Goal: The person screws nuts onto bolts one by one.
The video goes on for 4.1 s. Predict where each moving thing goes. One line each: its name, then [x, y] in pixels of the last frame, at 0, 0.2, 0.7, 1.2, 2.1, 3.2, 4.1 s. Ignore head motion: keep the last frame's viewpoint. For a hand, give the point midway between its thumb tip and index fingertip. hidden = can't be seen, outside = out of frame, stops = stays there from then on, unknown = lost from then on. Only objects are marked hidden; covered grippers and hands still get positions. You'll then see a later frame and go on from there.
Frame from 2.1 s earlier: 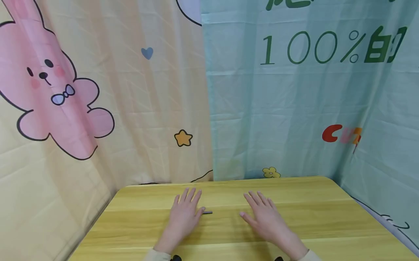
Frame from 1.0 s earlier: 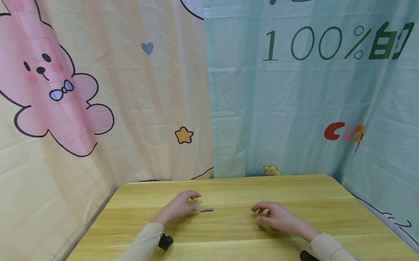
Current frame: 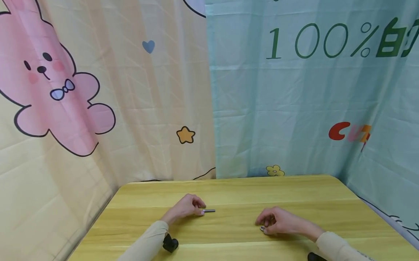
silver metal bolt: [209, 210] [209, 210] [209, 211] [208, 210] [209, 200] [213, 203] [214, 203]
small silver hex nut: [263, 228] [262, 227] [262, 227] [261, 227] [261, 227] [259, 222] [255, 206]
left hand: [203, 212] [203, 213] [203, 213] [203, 212] [203, 203] [207, 206] [208, 206]
right hand: [260, 230] [260, 231] [261, 231] [261, 231] [259, 230] [257, 226] [254, 208]

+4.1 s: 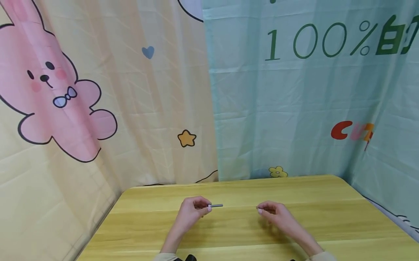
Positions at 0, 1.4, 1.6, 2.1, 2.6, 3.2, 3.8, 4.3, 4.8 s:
silver metal bolt: [216, 206] [217, 203] [218, 203] [221, 204] [224, 204] stops
small silver hex nut: [258, 208] [243, 204] [240, 201] [238, 202] [234, 204] stops
left hand: [210, 209] [211, 206] [211, 206] [215, 207] [218, 207] [220, 209] stops
right hand: [257, 211] [240, 206] [239, 203] [235, 204] [232, 207] stops

